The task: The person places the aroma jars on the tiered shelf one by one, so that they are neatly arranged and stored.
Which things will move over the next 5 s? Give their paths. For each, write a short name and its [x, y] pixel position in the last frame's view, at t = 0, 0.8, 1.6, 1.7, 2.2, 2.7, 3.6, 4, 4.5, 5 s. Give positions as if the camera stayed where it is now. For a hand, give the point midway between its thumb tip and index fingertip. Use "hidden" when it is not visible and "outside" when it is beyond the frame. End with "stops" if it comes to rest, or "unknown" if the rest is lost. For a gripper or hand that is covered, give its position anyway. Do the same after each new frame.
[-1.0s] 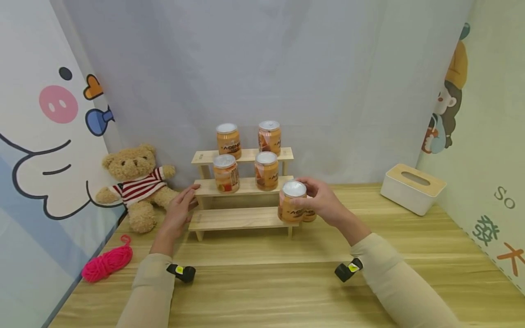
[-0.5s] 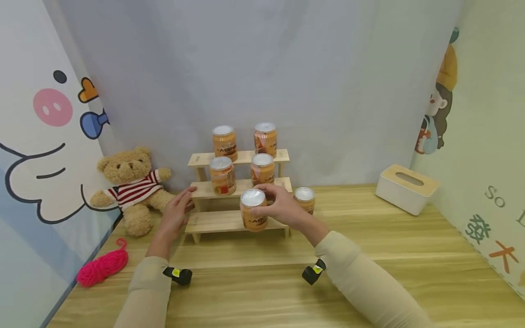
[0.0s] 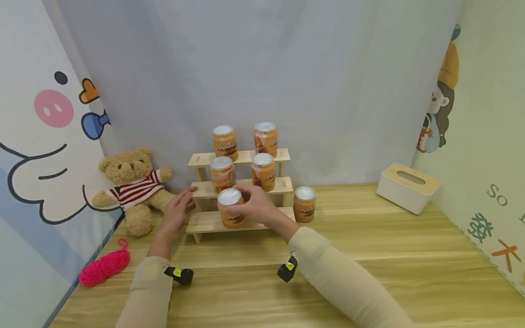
orange can with silver lid: [304, 205] [304, 205] [304, 205] [304, 205] [304, 205] [303, 205] [304, 207] [311, 206] [300, 206] [274, 210]
right hand: [225, 199] [222, 199] [262, 205] [275, 203] [307, 191] [301, 194] [297, 193] [303, 192] [292, 192] [269, 196]

